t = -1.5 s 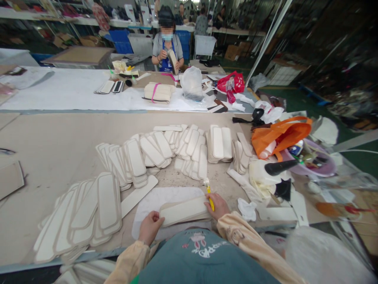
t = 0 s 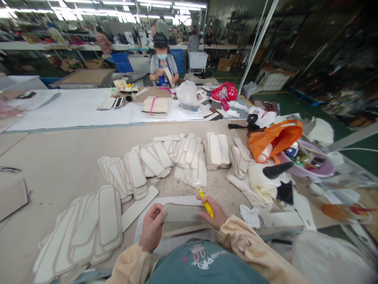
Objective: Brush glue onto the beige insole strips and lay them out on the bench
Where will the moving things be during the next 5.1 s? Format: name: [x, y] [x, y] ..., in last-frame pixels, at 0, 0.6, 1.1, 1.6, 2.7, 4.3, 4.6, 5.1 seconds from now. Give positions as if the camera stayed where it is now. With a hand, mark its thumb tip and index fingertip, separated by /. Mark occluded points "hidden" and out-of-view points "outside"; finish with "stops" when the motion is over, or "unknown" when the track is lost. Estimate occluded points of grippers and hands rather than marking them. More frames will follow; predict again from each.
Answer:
yellow-handled glue brush: [206, 203] [197, 200] [188, 206] [183, 212] [202, 234] [206, 207] [211, 214] [207, 227]
beige insole strip with white pad: [183, 213] [171, 198] [164, 202] [163, 202] [169, 225] [136, 162] [138, 165] [138, 165]
left hand: [166, 211]/[162, 213] [145, 186]/[145, 182] [143, 194]/[144, 189] [138, 195]/[140, 190] [157, 243]/[152, 222] [131, 159]/[128, 155] [159, 203]/[158, 189] [172, 240]/[173, 214]
right hand: [200, 213]/[203, 205] [187, 207]/[195, 203] [178, 213]/[186, 208] [172, 221]/[181, 214] [193, 248]/[200, 236] [201, 211]/[206, 212] [210, 214]/[209, 219] [205, 230]/[205, 236]

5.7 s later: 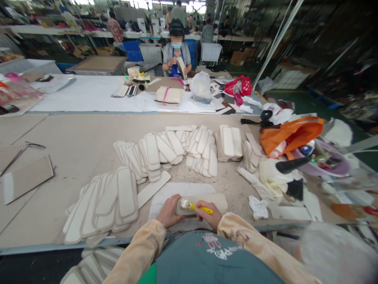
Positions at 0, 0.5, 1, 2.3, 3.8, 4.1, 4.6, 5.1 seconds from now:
yellow-handled glue brush: [197, 207] [203, 206] [235, 204] [235, 212] [234, 212] [246, 207] [237, 204] [232, 193]
white pad strip: [153, 189] [153, 189] [153, 189] [153, 189] [153, 189] [153, 188] [153, 187] [204, 211]
left hand: [181, 219]/[181, 197] [181, 216]/[181, 198] [180, 215]/[181, 197] [180, 214]/[181, 197] [182, 223]/[181, 198] [160, 197]/[157, 190] [149, 193]/[151, 193] [195, 209]/[192, 218]
right hand: [196, 210]/[197, 214] [201, 205]/[202, 211] [233, 202]/[232, 208] [233, 211]/[234, 217] [233, 212]/[232, 218] [245, 208]/[243, 212] [236, 206]/[235, 207] [227, 201]/[233, 199]

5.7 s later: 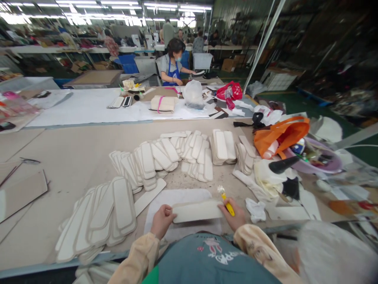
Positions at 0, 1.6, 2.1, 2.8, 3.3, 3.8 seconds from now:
yellow-handled glue brush: [227, 202] [206, 210] [233, 203] [218, 204] [219, 209] [220, 208]
beige insole strip: [196, 213] [196, 213] [199, 210] [190, 201] [188, 211] [186, 209]
white pad strip: [197, 211] [196, 210] [198, 210] [189, 200] [188, 209] [186, 207]
left hand: [176, 214]/[173, 211] [176, 211]/[175, 206] [177, 212]/[176, 211] [166, 179]/[164, 175] [172, 195]/[167, 187] [171, 195]/[168, 187]
right hand: [222, 204]/[226, 207] [208, 216]/[204, 215] [228, 209]/[229, 208] [211, 210]/[219, 207] [213, 215]/[220, 212] [215, 214]/[221, 212]

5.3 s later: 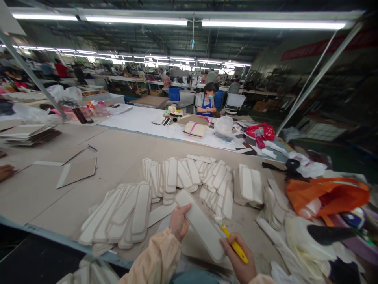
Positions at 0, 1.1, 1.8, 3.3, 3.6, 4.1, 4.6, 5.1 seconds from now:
yellow-handled glue brush: [232, 241] [245, 244] [222, 256] [205, 252] [224, 260] [255, 263] [216, 260] [227, 269]
beige insole strip: [201, 226] hidden [174, 172] stops
white pad strip: [201, 226] hidden [174, 172] stops
right hand: [223, 242]/[231, 247] [242, 245]/[240, 244] [222, 256]/[217, 258] [203, 253]/[200, 254] [223, 262]/[219, 262] [251, 261]/[247, 260] [214, 264]/[209, 262] [225, 269]/[220, 270]

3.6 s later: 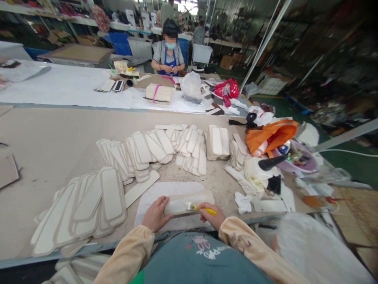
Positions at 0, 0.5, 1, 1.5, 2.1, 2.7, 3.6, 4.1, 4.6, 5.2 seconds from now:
yellow-handled glue brush: [201, 208] [224, 201] [194, 212] [204, 214] [210, 204] [191, 202] [224, 201] [228, 202] [222, 197] [226, 201]
white pad strip: [141, 189] [141, 189] [141, 189] [141, 189] [141, 189] [141, 189] [141, 189] [142, 188] [141, 189] [194, 212]
left hand: [170, 216]/[170, 199] [170, 215]/[170, 199] [169, 214]/[169, 198] [169, 215]/[169, 199] [170, 217]/[169, 199] [169, 218]/[168, 199] [170, 220]/[168, 199] [142, 194]/[141, 190] [145, 195]/[148, 194] [176, 219]/[174, 222]
right hand: [200, 210]/[197, 211] [221, 201]/[218, 201] [193, 215]/[189, 215] [202, 215]/[199, 216] [207, 203]/[205, 205] [188, 201]/[187, 203] [222, 199]/[220, 200] [225, 202]/[224, 200] [218, 200]/[219, 197] [219, 204]/[224, 204]

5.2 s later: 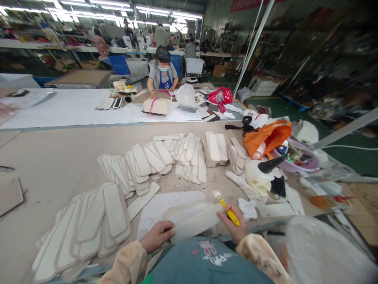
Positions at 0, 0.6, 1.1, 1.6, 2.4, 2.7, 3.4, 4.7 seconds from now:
yellow-handled glue brush: [227, 209] [217, 200] [217, 203] [215, 203] [216, 202] [216, 200] [216, 197] [238, 180]
beige insole strip: [188, 213] [188, 213] [188, 213] [188, 213] [188, 213] [188, 213] [190, 213] [212, 214]
white pad strip: [197, 223] [191, 211] [190, 213] [190, 214] [190, 213] [190, 213] [190, 213] [211, 213]
left hand: [177, 232]/[176, 235] [168, 217]/[168, 211] [165, 216]/[162, 211] [168, 223]/[166, 213] [168, 221]/[168, 213] [169, 221]/[169, 213] [169, 221]/[168, 212] [212, 205]/[210, 204]
right hand: [219, 212]/[225, 212] [212, 204]/[215, 204] [211, 204]/[214, 205] [211, 206]/[213, 206] [213, 206]/[213, 204] [213, 204]/[213, 203] [212, 205]/[213, 199] [225, 187]/[235, 182]

